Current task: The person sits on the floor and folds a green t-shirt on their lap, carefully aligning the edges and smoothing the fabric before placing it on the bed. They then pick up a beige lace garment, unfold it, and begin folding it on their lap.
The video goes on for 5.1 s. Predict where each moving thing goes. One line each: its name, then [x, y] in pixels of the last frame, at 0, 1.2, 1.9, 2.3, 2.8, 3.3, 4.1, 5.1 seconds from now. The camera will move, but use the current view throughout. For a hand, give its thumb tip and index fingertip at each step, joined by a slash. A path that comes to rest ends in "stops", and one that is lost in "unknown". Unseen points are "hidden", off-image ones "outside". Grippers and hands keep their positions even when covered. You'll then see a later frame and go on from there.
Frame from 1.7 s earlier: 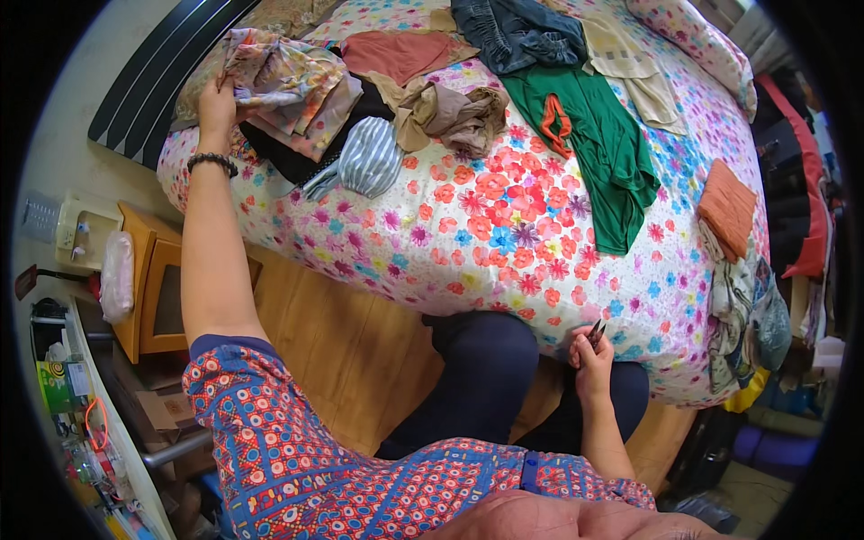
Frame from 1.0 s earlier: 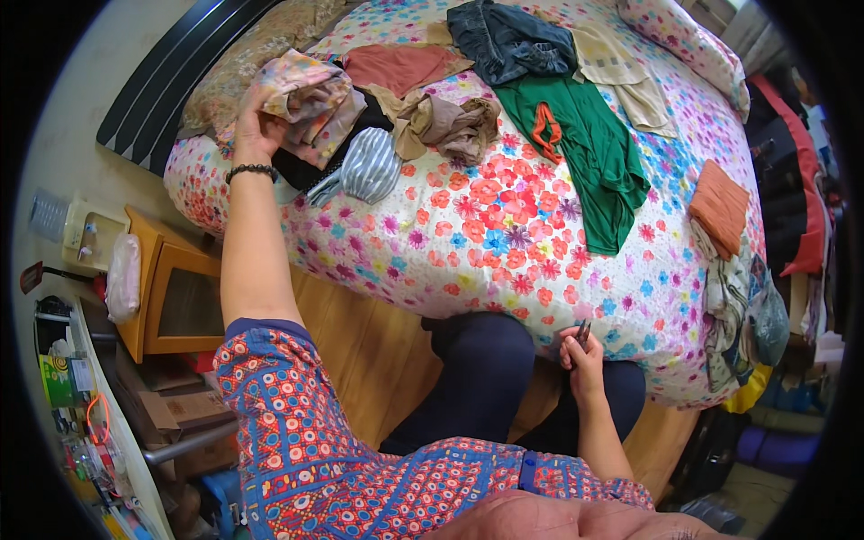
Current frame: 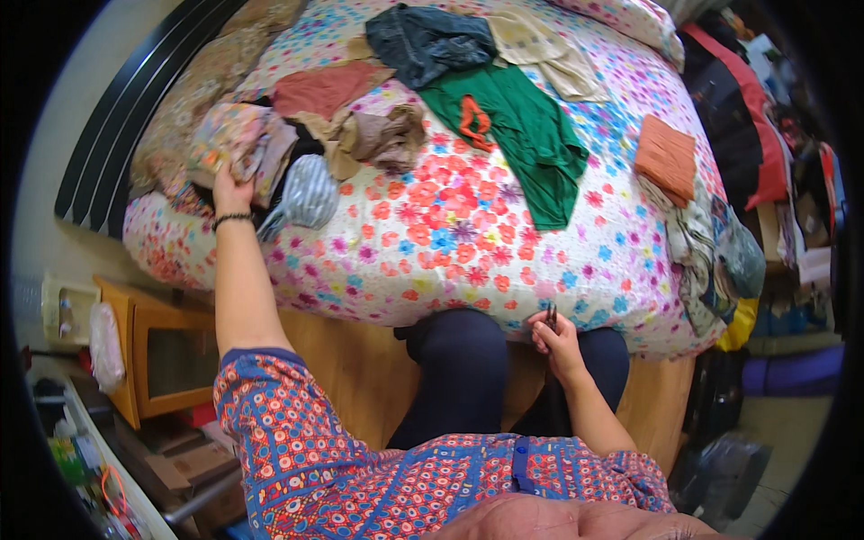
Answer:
green t-shirt with orange trim: [527, 132] [553, 142] [611, 359] [580, 375] [560, 383] [541, 379] [530, 372] [609, 379]
small dark thread snips: [551, 320] [642, 262] stops
left hand: [225, 148]/[230, 142] [500, 122]/[503, 119] [446, 195]/[449, 170] [499, 366]/[500, 340] [472, 433]/[473, 426] [448, 317]/[452, 309] [392, 339]/[408, 323] [428, 151]/[431, 134]
right hand: [537, 323]/[533, 322] [572, 158]/[577, 151] [663, 458]/[667, 441] [576, 481]/[568, 479] [601, 481]/[596, 469] [569, 353]/[578, 329] [612, 348]/[625, 332] [701, 416]/[718, 387]

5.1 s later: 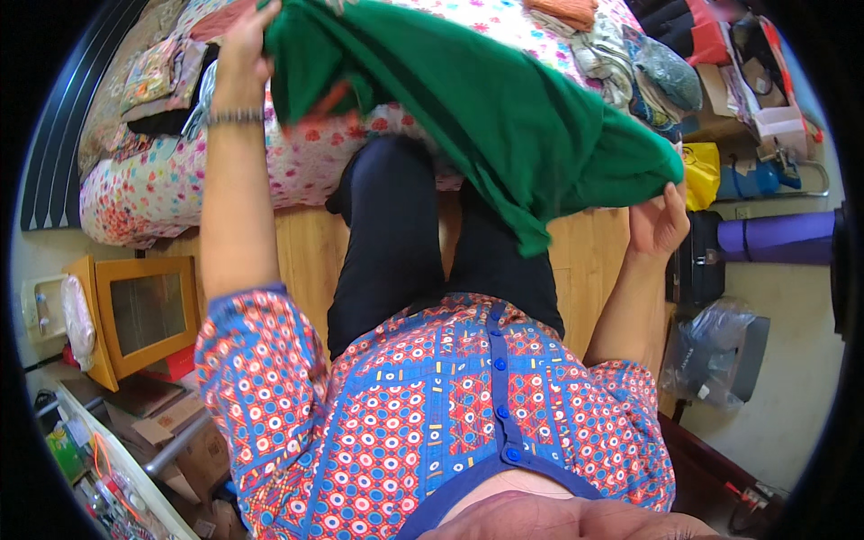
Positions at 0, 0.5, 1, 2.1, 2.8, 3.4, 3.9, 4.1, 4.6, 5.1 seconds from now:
green t-shirt with orange trim: [493, 115] [485, 121] [497, 118] [399, 217] [401, 190] [429, 215] [441, 223] [441, 223] [427, 212] [409, 197]
left hand: [284, 2]/outside [489, 219]/[489, 178] [467, 119]/[468, 117] [427, 79]/[437, 65] [258, 119]/[318, 84] [381, 158]/[430, 174] [413, 132]/[443, 130] [465, 183]/[485, 158] [474, 220]/[490, 174] [372, 169]/[417, 109]
right hand: [657, 187]/[664, 153] [587, 190]/[588, 179] [578, 188]/[596, 169] [446, 309]/[405, 278] [450, 190]/[459, 171] [522, 126]/[511, 133] [528, 144]/[524, 151] [515, 134]/[511, 141] [495, 204]/[501, 185] [504, 195]/[497, 189]

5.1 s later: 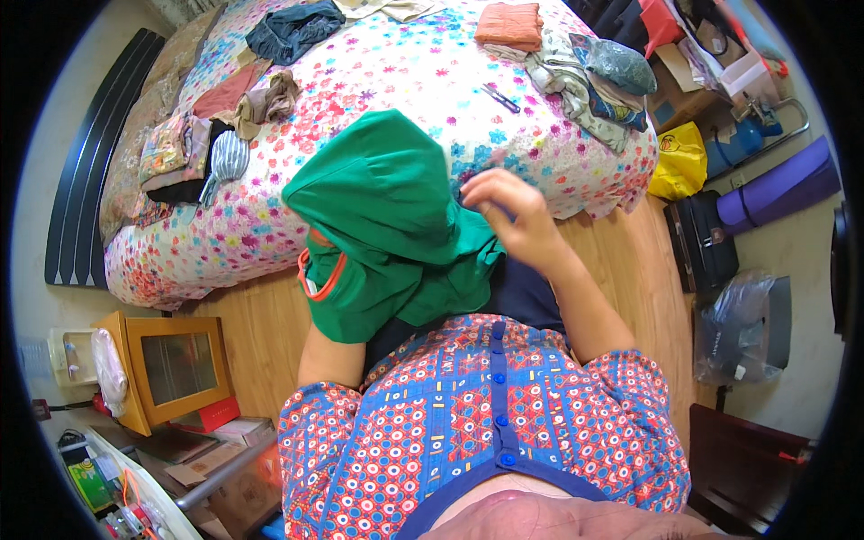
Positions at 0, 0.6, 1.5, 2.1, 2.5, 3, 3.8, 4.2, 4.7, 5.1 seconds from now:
green t-shirt with orange trim: [389, 227] [422, 228] [446, 250] [433, 245] [443, 242] [446, 243] [442, 253] [457, 257] stops
left hand: [348, 205]/[379, 155] [342, 179]/[410, 158] [388, 206]/[450, 200] [301, 305]/[304, 301] [403, 293]/[393, 277] [385, 308]/[376, 307] [414, 304]/[413, 294] [472, 242]/[471, 244] [495, 226]/[500, 215] [497, 224]/[495, 222]
right hand: [475, 214]/[467, 210] [579, 163]/[540, 140] [556, 165]/[548, 164] [583, 219]/[578, 218] [585, 252]/[581, 245] [587, 278]/[582, 267] [534, 293]/[530, 266] [503, 240]/[502, 245] [518, 217]/[515, 225] [517, 222]/[513, 228]

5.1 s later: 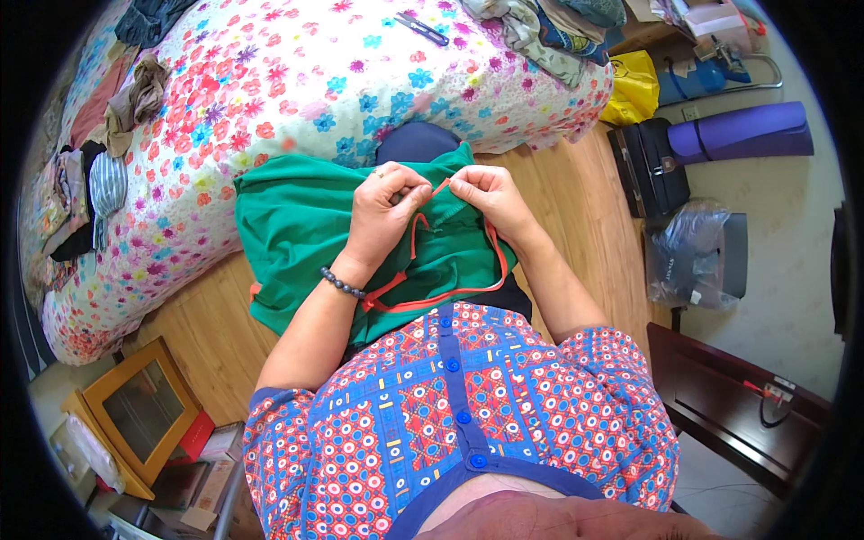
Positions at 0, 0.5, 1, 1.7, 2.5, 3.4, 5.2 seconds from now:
small dark thread snips: [423, 30] [423, 28] [473, 112] [437, 181] [435, 180] [424, 199] [492, 168]
left hand: [427, 190]/[424, 188] [419, 180]/[423, 185] [417, 180]/[421, 186] [417, 180]/[421, 184] [417, 180]/[422, 184] [410, 176]/[414, 177] [389, 299]/[371, 262]
right hand: [451, 183]/[447, 190] [426, 52]/[436, 37] [464, 98]/[450, 95] [441, 191]/[443, 161] [439, 187]/[437, 162] [426, 206]/[438, 193] [470, 169]/[471, 155]

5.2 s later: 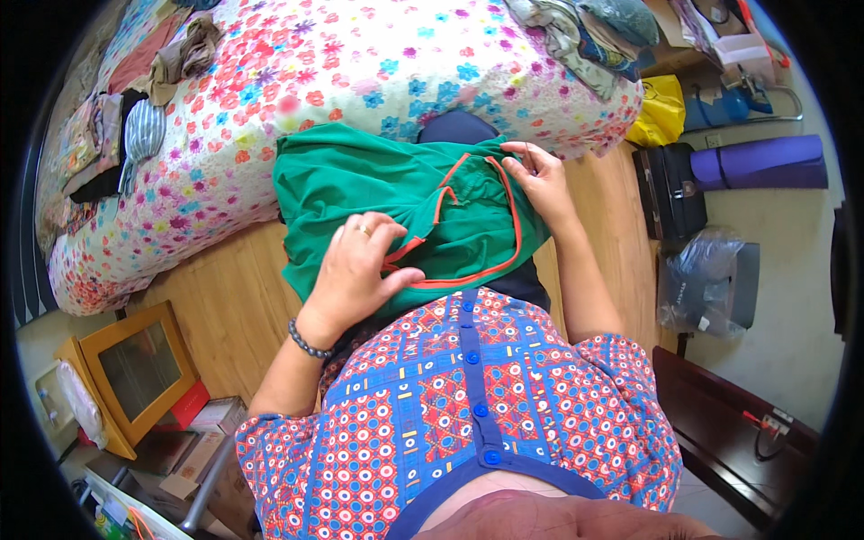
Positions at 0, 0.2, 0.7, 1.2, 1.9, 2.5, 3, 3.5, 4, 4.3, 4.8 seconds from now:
green t-shirt with orange trim: [405, 209] [403, 210] [408, 211] [407, 210] [405, 208] [406, 206] [405, 205] [405, 203] [387, 207] stops
small dark thread snips: [524, 162] [510, 167] hidden hidden [498, 176] [482, 196] [450, 198] [446, 196] [498, 189] [497, 185] [511, 174]
left hand: [412, 273]/[401, 234] [389, 255]/[384, 243] [362, 213]/[363, 216] [358, 214]/[359, 209] [447, 194]/[442, 189] [445, 194]/[440, 191] [433, 190]/[436, 187] [436, 192]/[440, 187] [215, 121]/[217, 120] [182, 136]/[180, 133] [265, 167]/[266, 160]
right hand: [502, 161]/[503, 149] [490, 170]/[494, 162] [501, 155]/[499, 160] [505, 153]/[499, 155] [482, 173]/[477, 173] [476, 205]/[476, 185] [455, 210]/[460, 197] [448, 205]/[457, 194] [486, 192]/[492, 175] [483, 187]/[490, 170] [496, 181]/[504, 159]

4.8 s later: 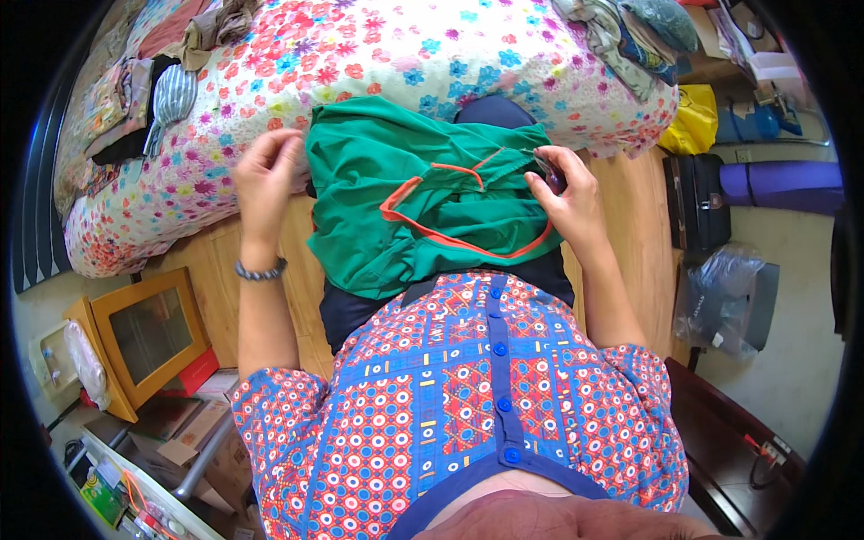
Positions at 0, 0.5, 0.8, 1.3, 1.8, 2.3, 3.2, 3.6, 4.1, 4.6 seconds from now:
small dark thread snips: [547, 171] [526, 180] [515, 182] [487, 184] [450, 185] [450, 185] [436, 189] [467, 179] [527, 169] [547, 167]
left hand: [293, 140]/[295, 133] [415, 178]/[413, 167] [412, 168]/[407, 167] [408, 164]/[409, 169] [416, 168]/[416, 173] [417, 172]/[416, 179] [423, 176]/[417, 182] [363, 136]/[366, 147] [211, 98]/[211, 103] [217, 113]/[210, 104]
right hand: [531, 176]/[541, 156] [509, 180]/[513, 164] [500, 183]/[505, 167] [470, 190]/[477, 167] [446, 193]/[453, 174] [446, 194]/[455, 178] [436, 191]/[450, 185] [459, 187]/[471, 173] [511, 170]/[519, 160] [529, 164]/[537, 148]

